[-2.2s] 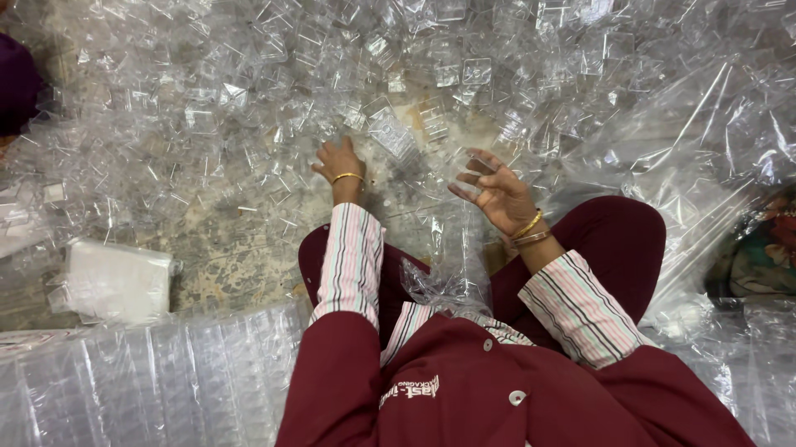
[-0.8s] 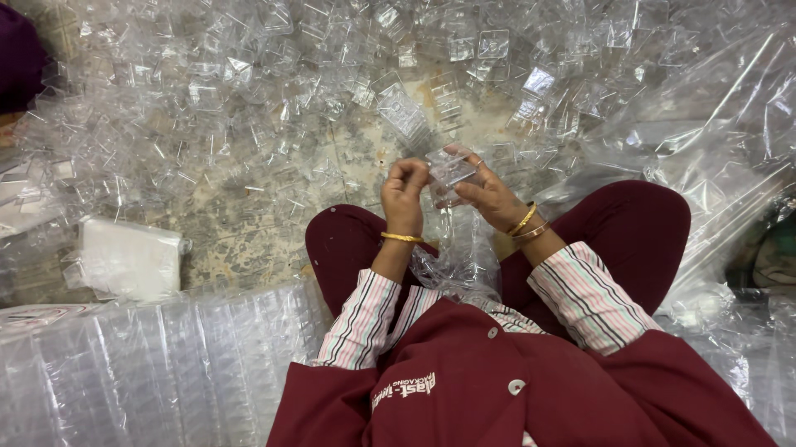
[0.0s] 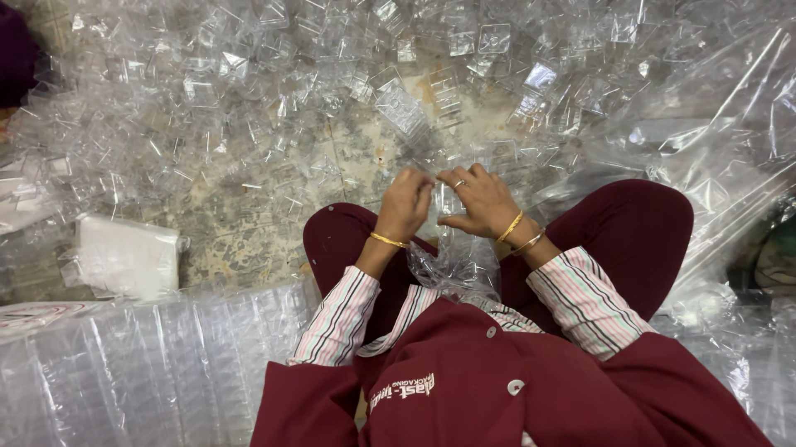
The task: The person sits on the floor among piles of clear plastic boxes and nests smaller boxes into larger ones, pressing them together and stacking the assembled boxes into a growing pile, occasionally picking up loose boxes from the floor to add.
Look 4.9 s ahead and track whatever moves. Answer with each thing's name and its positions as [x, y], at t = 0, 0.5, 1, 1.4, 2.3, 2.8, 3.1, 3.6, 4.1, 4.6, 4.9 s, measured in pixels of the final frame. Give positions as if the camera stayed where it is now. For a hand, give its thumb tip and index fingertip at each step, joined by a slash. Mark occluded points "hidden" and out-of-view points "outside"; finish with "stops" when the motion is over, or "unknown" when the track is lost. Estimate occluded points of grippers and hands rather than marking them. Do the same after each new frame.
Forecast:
stack of clear plastic boxes: [448, 192] [449, 173] [447, 180] [441, 182] [508, 134] [525, 129] [492, 138] [505, 125] [492, 137] [482, 146] [501, 135]
small clear plastic box: hidden hidden hidden hidden [334, 103] [448, 155] [446, 149] hidden hidden hidden hidden
left hand: [427, 187]/[428, 183] [416, 174]/[414, 159] [426, 176]/[427, 170] [419, 155]/[414, 151] [355, 130]/[350, 136] [451, 186]/[451, 182] [463, 179]/[462, 175] [455, 195]/[438, 166] [434, 164]/[429, 160] [429, 169]/[429, 171] [438, 168]/[431, 160]
right hand: [441, 222]/[441, 174] [448, 193]/[449, 157] [445, 196]/[444, 161] [441, 205]/[441, 164] [517, 155]/[518, 110] [550, 146]/[539, 103] [527, 153]/[521, 105] [545, 129]/[503, 107] [529, 131]/[483, 115] [517, 134]/[474, 123] [522, 134]/[526, 110]

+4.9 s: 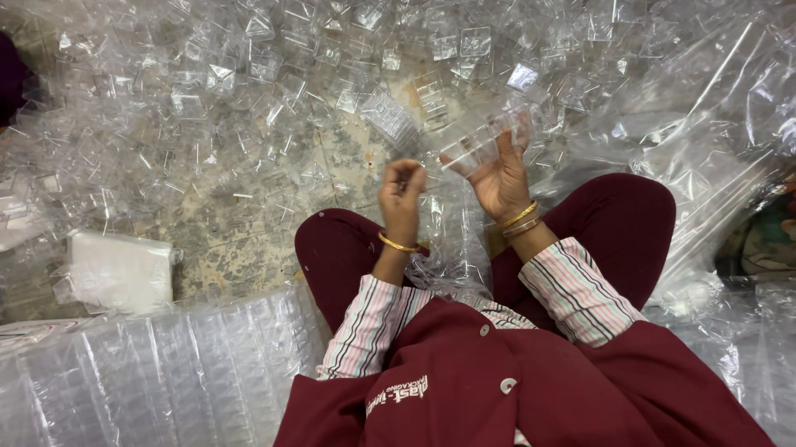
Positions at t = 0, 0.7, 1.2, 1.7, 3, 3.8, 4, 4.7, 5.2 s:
stack of clear plastic boxes: [488, 137] [494, 139] [490, 143] [491, 144] [462, 153] [424, 167] [430, 157] [432, 140] [481, 117]
small clear plastic box: hidden hidden hidden hidden [308, 160] [409, 153] hidden hidden hidden
left hand: [427, 171]/[420, 164] [461, 187]/[462, 176] [456, 189]/[448, 196] [458, 175]/[453, 167] [334, 196]/[322, 167] [435, 169]/[406, 136] [438, 161]/[404, 128] [433, 141]/[391, 105] [466, 188]/[446, 143]
right hand: [508, 135]/[511, 111] [507, 144]/[487, 118] [494, 147]/[514, 125] [490, 149]/[514, 135] [445, 182]/[470, 128] [434, 188]/[433, 160] [441, 176]/[438, 153] [448, 176]/[457, 128] [497, 138]/[514, 96]

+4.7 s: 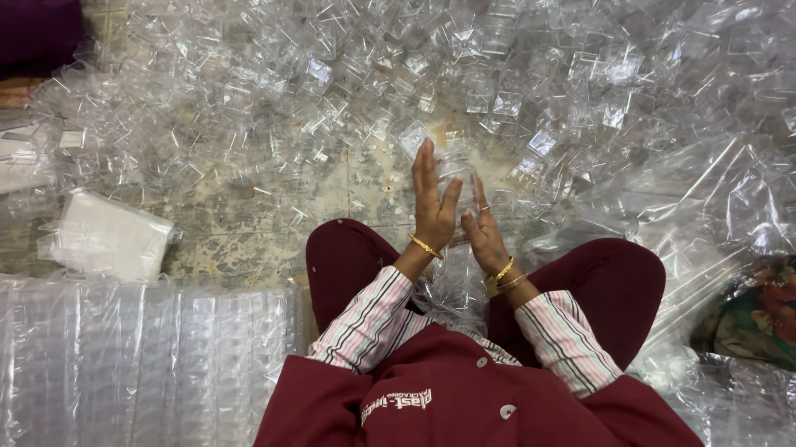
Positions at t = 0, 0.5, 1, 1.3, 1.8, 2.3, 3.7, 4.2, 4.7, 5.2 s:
stack of clear plastic boxes: [455, 180] [503, 169] [518, 164] [513, 171] [478, 186] [513, 189] [460, 183] stops
small clear plastic box: hidden hidden [390, 141] [390, 141] [441, 137] [478, 216] hidden hidden hidden hidden
left hand: [458, 180]/[427, 141] [478, 229]/[469, 185] [444, 170]/[386, 142] [422, 162]/[377, 145] [461, 160]/[437, 129] [484, 249]/[469, 195] [426, 173]/[421, 169] [419, 173]/[421, 171] stops
right hand: [463, 215]/[477, 175] [514, 190]/[534, 158] [537, 188]/[542, 154] [516, 189]/[540, 159] [461, 211]/[507, 160] [550, 190]/[557, 163] [450, 204]/[474, 173] [444, 209]/[464, 178] [444, 209]/[461, 184] [443, 207]/[463, 177]

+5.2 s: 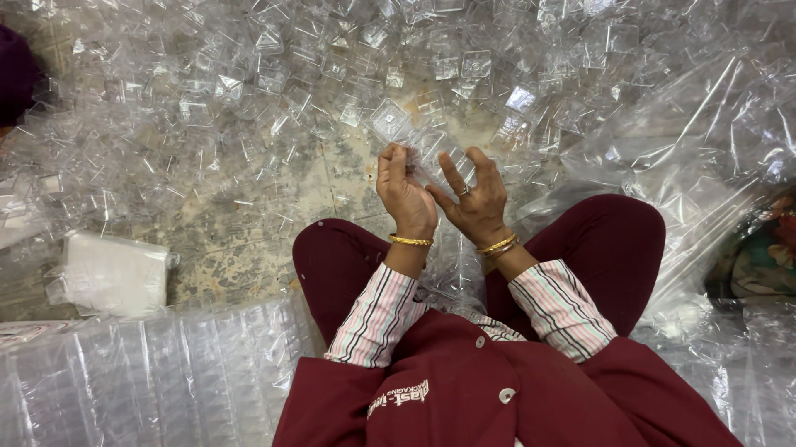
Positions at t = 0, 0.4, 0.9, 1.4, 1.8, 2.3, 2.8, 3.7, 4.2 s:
stack of clear plastic boxes: [435, 159] [444, 159] [479, 163] [473, 165] [475, 158] [464, 144] [406, 170] [421, 207] [436, 235]
tall stack of clear plastic boxes: [392, 122] [392, 122] [392, 122] [409, 129] [419, 130] [345, 99] [335, 139] hidden hidden
left hand: [396, 150]/[400, 148] [413, 144]/[412, 142] [414, 133]/[346, 125] [428, 141]/[394, 113] [430, 148]/[403, 113] [362, 125]/[344, 85] [336, 179]/[294, 96] [377, 262]/[373, 223] [398, 286]/[398, 240]
right hand: [428, 186]/[441, 152] [433, 185]/[453, 151] [488, 156]/[509, 120] [509, 152]/[492, 122] [512, 149]/[497, 117] [474, 162]/[487, 119] [440, 212]/[445, 168] [491, 190]/[441, 163] [518, 208]/[452, 184]

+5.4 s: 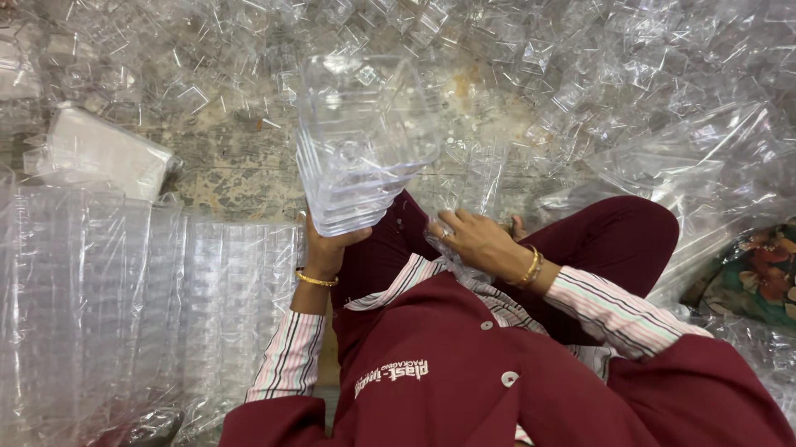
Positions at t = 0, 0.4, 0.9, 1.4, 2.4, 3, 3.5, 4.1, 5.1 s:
stack of clear plastic boxes: [358, 149] [348, 166] [364, 256] [334, 236] [394, 205] [412, 225] [419, 234] [401, 241] hidden
clear plastic bag of boxes: [466, 217] [470, 227] [459, 206] [378, 211] [401, 200] [418, 228] [422, 234] [404, 247] [430, 266]
left hand: [369, 233]/[347, 180] [357, 237]/[322, 181] [324, 271]/[314, 226] [286, 294]/[255, 245] [295, 243]/[286, 223] [344, 259]/[330, 240] [338, 263]/[346, 277] [320, 261]/[318, 272] [355, 207]/[359, 184]
right hand: [461, 243]/[433, 222] [464, 227]/[457, 228] [513, 186]/[466, 152] [434, 199]/[370, 155] [340, 252]/[281, 214] [365, 285]/[319, 251] [382, 325]/[339, 307] [457, 181]/[458, 170] [421, 211]/[418, 197]

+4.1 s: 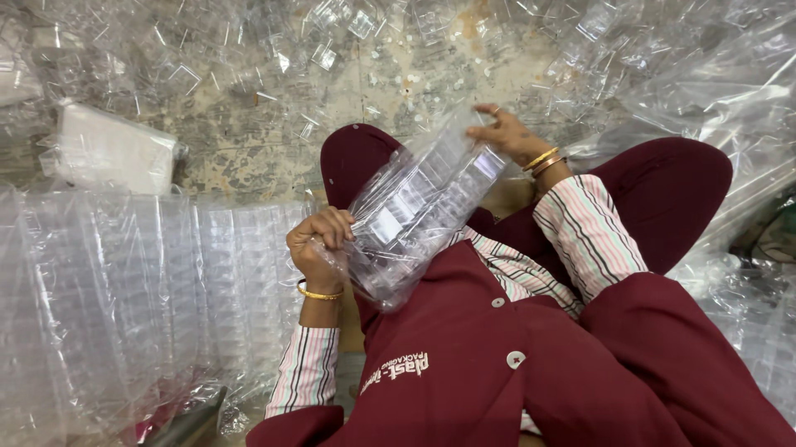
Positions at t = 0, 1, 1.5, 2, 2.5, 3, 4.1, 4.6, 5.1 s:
clear plastic bag of boxes: [420, 211] [450, 227] stops
small clear plastic box: hidden hidden hidden [406, 63] [484, 99] [499, 93] [502, 90] [486, 101] [482, 92]
small clear plastic box: hidden hidden hidden hidden hidden [440, 29] [468, 90] [460, 82] [453, 89]
left hand: [333, 235]/[332, 247] [361, 176]/[364, 150] [349, 97]/[306, 69] [409, 105]/[424, 58] [475, 131]/[474, 74] [462, 54]/[460, 14] [496, 126]/[445, 46] [464, 111]/[468, 99] [444, 84]/[444, 74]
right hand: [473, 132]/[474, 119] [435, 170]/[431, 155] [465, 174]/[459, 154] [471, 132]/[476, 113] [476, 118]/[497, 76] [489, 102]/[500, 82] [518, 85]/[508, 69] [477, 134]/[486, 76] [474, 120]/[495, 71]

